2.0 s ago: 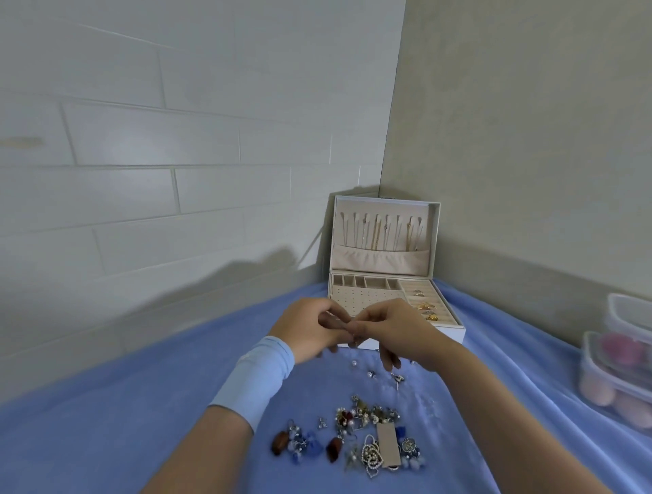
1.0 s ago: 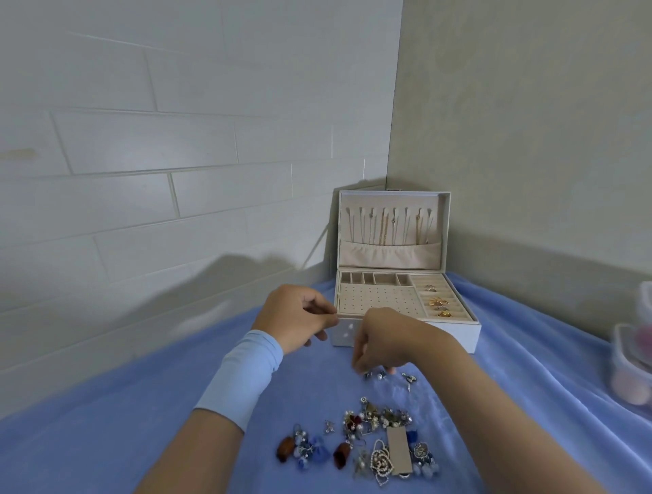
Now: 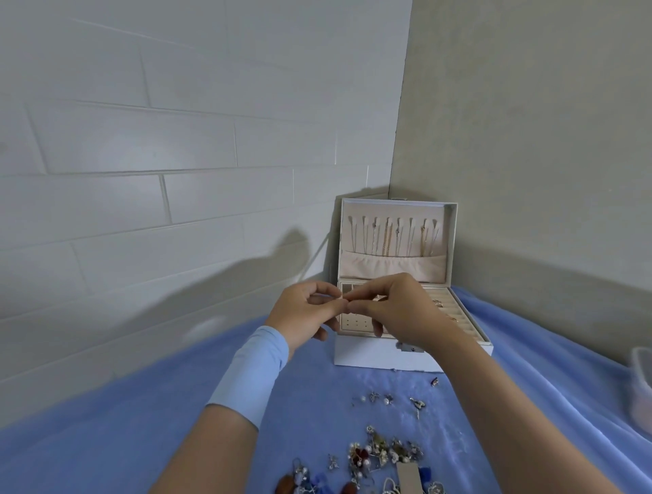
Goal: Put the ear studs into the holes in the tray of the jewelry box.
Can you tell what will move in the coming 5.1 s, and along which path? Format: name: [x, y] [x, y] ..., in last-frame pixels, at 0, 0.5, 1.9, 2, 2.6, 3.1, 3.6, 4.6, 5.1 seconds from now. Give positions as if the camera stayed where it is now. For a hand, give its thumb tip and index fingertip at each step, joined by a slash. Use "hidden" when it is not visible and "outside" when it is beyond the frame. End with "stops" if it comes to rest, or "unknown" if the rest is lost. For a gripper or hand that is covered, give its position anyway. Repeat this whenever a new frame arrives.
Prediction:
small pearl ear stud: [343, 299] [344, 319] hidden hidden hidden hidden hidden hidden hidden
small pearl ear stud: [387, 401] [387, 401] [360, 347] [356, 349] [341, 317] [364, 308] [361, 315] [361, 302] [355, 318]
left hand: [345, 302]/[343, 298] [341, 319]/[344, 316] [362, 355]/[360, 351] [353, 352]/[357, 348] [335, 320]/[340, 319] [364, 313]/[367, 309] [356, 318]/[362, 314] [360, 306]/[363, 300] [353, 319]/[354, 317]
right hand: [343, 303]/[342, 301] [346, 315]/[343, 318] [359, 343]/[367, 360] [368, 362]/[371, 371] [385, 406]/[391, 390] [379, 306]/[375, 314] [373, 313]/[367, 320] [358, 304]/[354, 294] [359, 316]/[353, 317]

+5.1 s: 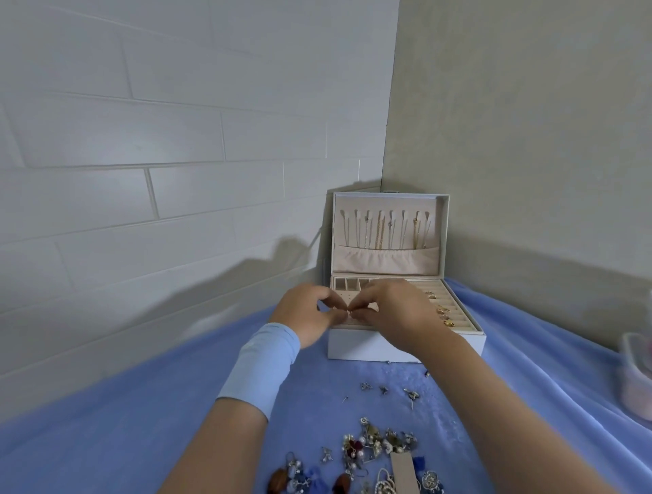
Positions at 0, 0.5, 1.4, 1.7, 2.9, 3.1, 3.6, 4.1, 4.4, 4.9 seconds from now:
small pearl ear stud: [348, 311] [346, 313] [356, 316] stops
small silver ear stud: [365, 386] [365, 386] [365, 386] [362, 365] [350, 284] [340, 277] [318, 280] [331, 286] [340, 281] [367, 289]
left hand: [346, 312]/[347, 310] [342, 313]/[345, 311] [335, 346]/[337, 347] [354, 403]/[353, 393] [347, 287]/[354, 287] [343, 282]/[347, 284] [313, 283]/[318, 288] [321, 285]/[327, 280] [332, 290]/[333, 281] [367, 289]/[365, 284]
right hand: [352, 309]/[346, 310] [349, 303]/[343, 306] [359, 355]/[354, 350] [373, 396]/[365, 387] [352, 283]/[354, 289] [335, 286]/[342, 281] [341, 285]/[336, 286] [337, 285]/[340, 290] [345, 276]/[338, 271] [366, 295]/[369, 294]

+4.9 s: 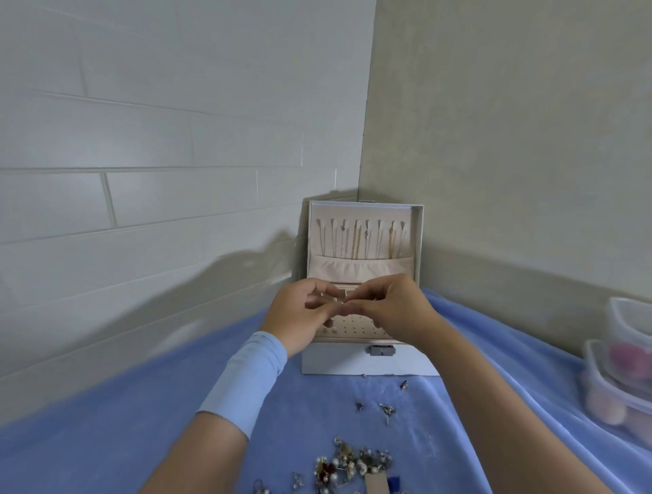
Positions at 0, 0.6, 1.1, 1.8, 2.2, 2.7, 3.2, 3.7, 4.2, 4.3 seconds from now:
small silver ear stud: [343, 300] [341, 326] hidden hidden hidden hidden hidden hidden hidden hidden
silver crystal ear stud: [388, 409] [388, 409] [388, 409] [381, 384] [376, 368] [360, 319] [360, 320] [354, 323] [331, 321] [331, 321]
dark red ear stud: [360, 405] [360, 405] [360, 405] [353, 404] [349, 404] [347, 362] [333, 304] [340, 311] [320, 306] [322, 306]
left hand: [343, 301]/[341, 296] [339, 323]/[342, 325] [334, 318]/[342, 316] [357, 402]/[366, 412] [349, 399]/[351, 402] [341, 358]/[347, 364] [328, 308]/[333, 305] [335, 312]/[340, 314] [320, 307]/[320, 306] [321, 307]/[323, 307]
right hand: [342, 307]/[345, 306] [350, 323]/[346, 328] [352, 324]/[347, 327] [389, 412]/[401, 409] [385, 364]/[381, 370] [370, 325]/[363, 323] [366, 324]/[362, 320] [364, 320]/[353, 321] [334, 320]/[327, 322] [334, 320]/[328, 321]

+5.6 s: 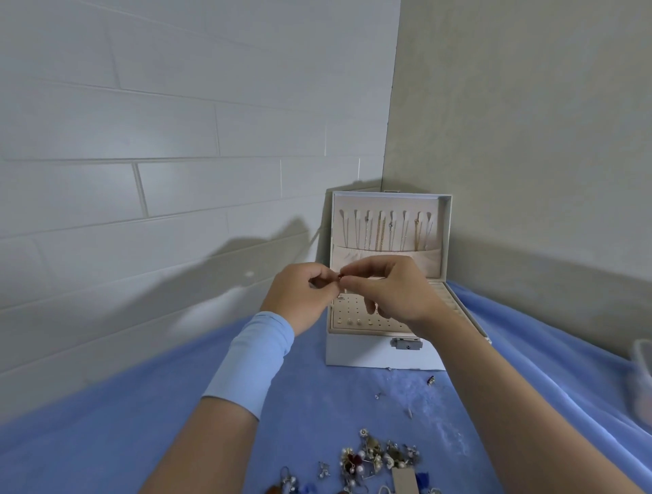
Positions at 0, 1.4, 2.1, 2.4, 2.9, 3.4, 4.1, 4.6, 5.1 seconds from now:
dark red ear stud: [339, 278] [332, 282] [338, 273] [340, 271] [334, 276] [338, 276] [337, 314] stops
left hand: [341, 283]/[344, 286] [329, 282]/[333, 284] [337, 277]/[345, 274] [337, 273]/[345, 276] [326, 279]/[339, 283] [333, 283]/[343, 290] [322, 293]/[327, 301] [338, 276]/[335, 276] [366, 289]/[371, 288]
right hand: [346, 280]/[344, 275] [339, 284]/[334, 285] [338, 272]/[342, 277] [340, 267]/[343, 273] [343, 276]/[342, 281] [345, 272]/[341, 276] [337, 310]/[340, 313] [343, 279]/[333, 277] [378, 303]/[376, 299]

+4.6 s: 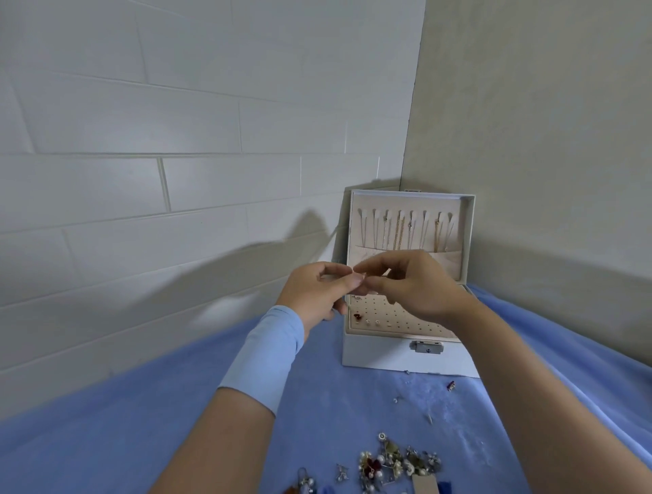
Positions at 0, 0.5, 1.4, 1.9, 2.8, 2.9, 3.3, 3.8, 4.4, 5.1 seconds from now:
tiny silver ear stud: [396, 399] [396, 399] [396, 399] [396, 399] [391, 376] [391, 373] [389, 306] [391, 300] [407, 294] [399, 295]
left hand: [358, 276]/[355, 276] [386, 290]/[392, 289] [382, 317]/[388, 319] [401, 348]/[400, 346] [388, 387]/[390, 388] [384, 372]/[387, 379] [382, 311]/[393, 313] [386, 302]/[389, 308] [404, 298]/[408, 304] [394, 296]/[399, 296]
right hand: [364, 279]/[354, 277] [399, 304]/[397, 301] [404, 319]/[396, 325] [409, 352]/[400, 353] [440, 384]/[426, 379] [413, 354]/[414, 354] [405, 303]/[401, 309] [394, 300]/[398, 312] [411, 292]/[413, 300] [414, 316]/[414, 322]

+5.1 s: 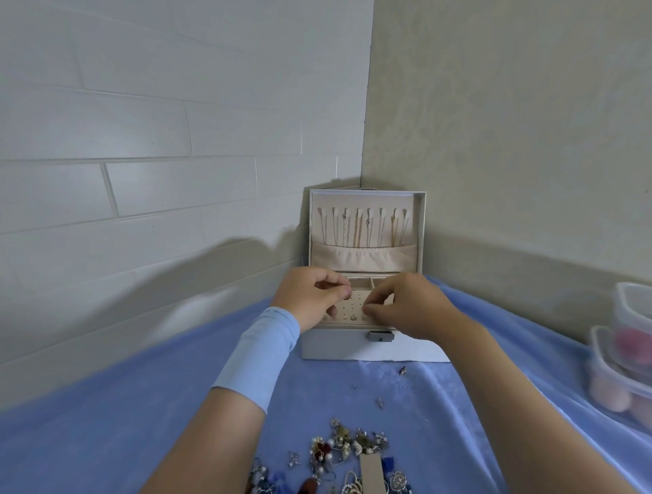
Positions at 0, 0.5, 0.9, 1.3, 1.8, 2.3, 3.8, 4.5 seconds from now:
tiny silver ear stud: [350, 288] [361, 275] [366, 280] [361, 291] [366, 317] hidden hidden hidden
left hand: [346, 290]/[350, 289] [358, 272]/[358, 276] [363, 271]/[365, 279] [358, 293]/[367, 287] [363, 314]/[364, 318] [361, 313]/[359, 310] [369, 299]/[377, 300] [380, 290]/[378, 277]
right hand: [367, 308]/[367, 313] [367, 278]/[364, 286] [367, 286]/[368, 288] [375, 302]/[376, 301] [373, 314]/[374, 317] [368, 298]/[375, 308] [385, 315]/[385, 316] [380, 297]/[379, 291]

